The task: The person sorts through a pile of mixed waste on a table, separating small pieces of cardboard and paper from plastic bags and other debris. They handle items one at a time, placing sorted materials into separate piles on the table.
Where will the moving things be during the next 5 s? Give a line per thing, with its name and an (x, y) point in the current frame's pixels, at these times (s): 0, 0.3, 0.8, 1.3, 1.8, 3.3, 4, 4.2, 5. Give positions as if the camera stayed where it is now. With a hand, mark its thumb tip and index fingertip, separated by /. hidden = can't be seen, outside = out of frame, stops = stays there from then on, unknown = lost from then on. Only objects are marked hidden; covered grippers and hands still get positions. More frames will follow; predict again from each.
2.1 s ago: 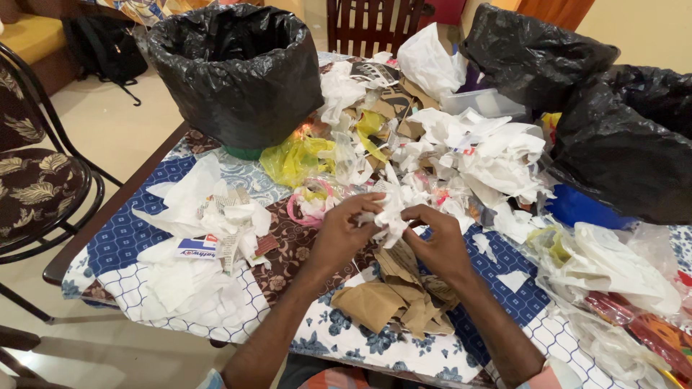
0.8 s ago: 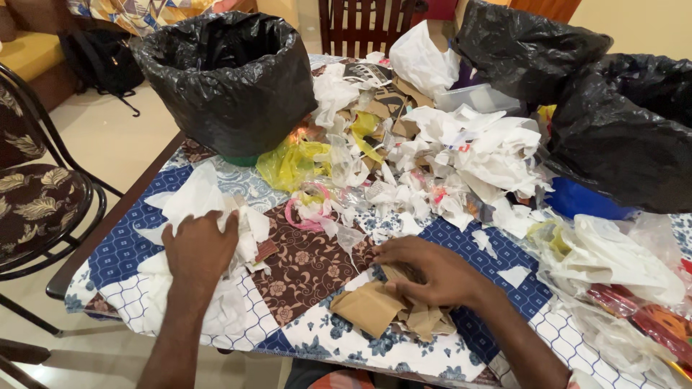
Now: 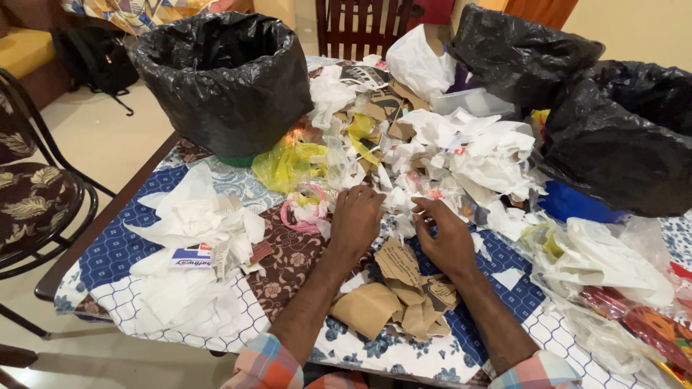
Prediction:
translucent plastic scrap: hidden hidden hidden hidden hidden hidden hidden (372, 173) (408, 210)
left hand: (383, 211)/(383, 198) (374, 204)/(379, 199) (394, 205)/(392, 201) (401, 215)/(400, 215) (388, 211)/(387, 200) (346, 200)/(343, 190) (359, 184)/(344, 177) (373, 193)/(374, 187) (400, 221)/(391, 205)
right hand: (414, 218)/(414, 199) (417, 216)/(419, 198) (411, 221)/(418, 191) (414, 223)/(425, 197) (412, 221)/(422, 194) (404, 231)/(404, 219) (406, 230)/(404, 218) (408, 224)/(410, 205) (422, 225)/(423, 214)

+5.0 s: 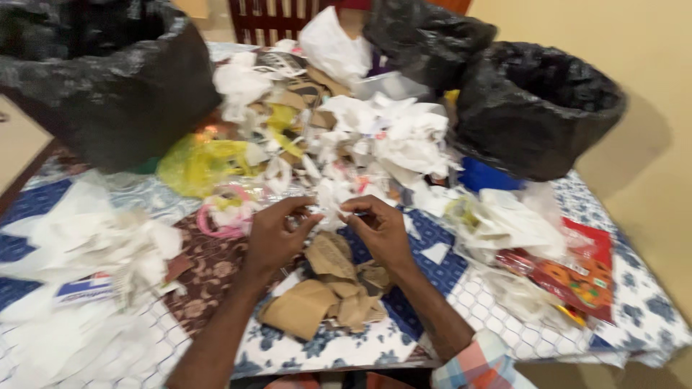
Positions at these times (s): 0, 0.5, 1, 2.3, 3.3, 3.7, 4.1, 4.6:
translucent plastic scrap: (329, 205) (520, 207) (522, 202) hidden hidden hidden hidden hidden
clear wrapper with pink mark: (360, 185) (360, 185) (360, 185) (308, 187) (311, 220) (331, 217) (466, 193) (478, 202)
left hand: (321, 218)/(310, 202) (308, 214)/(303, 206) (304, 214)/(300, 209) (308, 220)/(296, 187) (306, 222)/(305, 213) (324, 234)/(309, 208) (316, 232)/(304, 209) (317, 230)/(306, 212)
right hand: (345, 218)/(344, 207) (517, 220)/(518, 210) (508, 204)/(527, 201) (338, 202)/(334, 192) (325, 231)/(322, 204) (356, 230)/(355, 220) (490, 214)/(494, 207) (509, 229)/(515, 227)

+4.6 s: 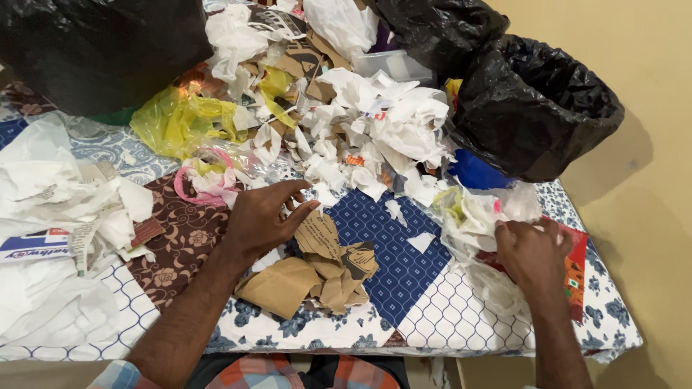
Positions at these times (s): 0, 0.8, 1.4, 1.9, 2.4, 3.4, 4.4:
small white paper scrap: hidden hidden (355, 176) (321, 191) (320, 198) (197, 176) hidden
left hand: (316, 207)/(307, 187) (304, 198)/(298, 188) (303, 196)/(300, 186) (316, 204)/(317, 180) (308, 204)/(317, 188) (200, 182)/(204, 162) (172, 185)/(162, 165)
right hand: (500, 229)/(504, 227) (366, 185)/(374, 170) (361, 182)/(357, 171) (331, 202)/(327, 192) (333, 200)/(347, 173) (325, 216)/(321, 200) (319, 240)/(311, 226)

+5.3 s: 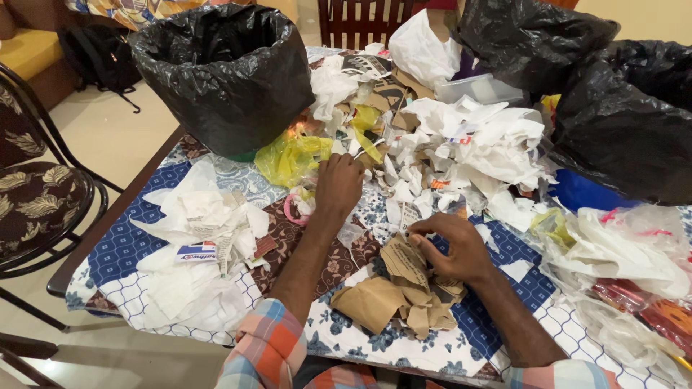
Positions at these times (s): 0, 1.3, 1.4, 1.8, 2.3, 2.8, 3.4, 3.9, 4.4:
small white paper scrap: (357, 158) (417, 213) (412, 217) (228, 218) (197, 224) hidden hidden hidden hidden
small clear plastic scrap: hidden hidden hidden (351, 231) (351, 231) (351, 231) (380, 198) (407, 210) (423, 208)
left hand: (362, 174)/(361, 172) (413, 217)/(414, 206) (405, 220)/(406, 211) (241, 211)/(234, 201) (199, 220)/(197, 217) (335, 229)/(335, 213) (374, 197)/(376, 190) (399, 213)/(402, 206) (399, 213)/(407, 206)
right hand: (416, 240)/(413, 231) (428, 223)/(437, 194) (429, 224)/(438, 193) (427, 225)/(428, 200) (425, 225)/(425, 204) (427, 227)/(426, 205) (423, 226)/(424, 203) (417, 226)/(417, 208) (433, 210)/(437, 200)

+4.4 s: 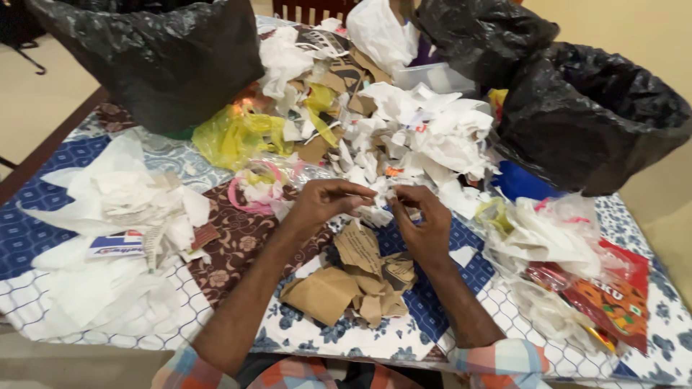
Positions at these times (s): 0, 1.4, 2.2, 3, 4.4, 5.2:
clear plastic bag: (292, 177) (292, 177) (304, 176) (318, 149) (420, 191) (569, 222)
left hand: (359, 202)/(366, 195) (342, 192)/(341, 184) (304, 192)/(301, 166) (301, 161)/(296, 147) (353, 205)/(339, 166) (350, 205)/(344, 177)
right hand: (392, 200)/(397, 189) (401, 210)/(402, 199) (388, 208)/(389, 192) (390, 210)/(407, 179) (435, 207)/(438, 197) (582, 249)/(588, 230)

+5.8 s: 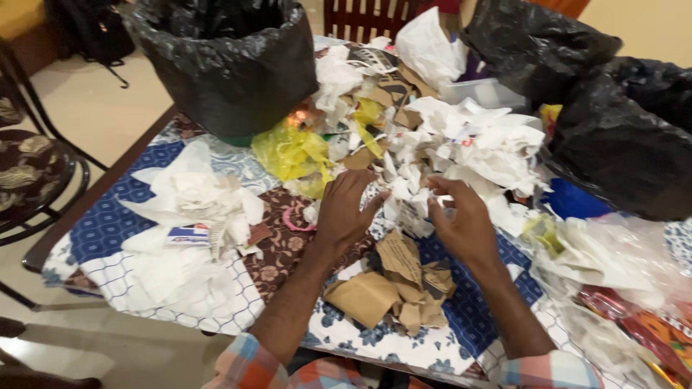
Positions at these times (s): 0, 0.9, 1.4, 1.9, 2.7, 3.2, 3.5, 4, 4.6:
yellow plastic scrap: (316, 182) (336, 148) (410, 196) (388, 226) (458, 199) (643, 222) (623, 250) (639, 250) (639, 250)
left hand: (383, 196)/(372, 179) (348, 166)/(327, 148) (392, 202)/(399, 188) (402, 219)/(400, 195) (411, 246)/(409, 236) (410, 254)/(403, 238) (412, 252)/(403, 240) (415, 252)/(406, 242) (402, 241)/(400, 223)
right hand: (431, 202)/(432, 180) (427, 218)/(426, 196) (424, 221)/(430, 190) (411, 228)/(417, 214) (478, 192)/(482, 185) (644, 235)/(658, 230) (622, 276)/(619, 260) (532, 219)/(538, 208) (429, 246)/(409, 222)

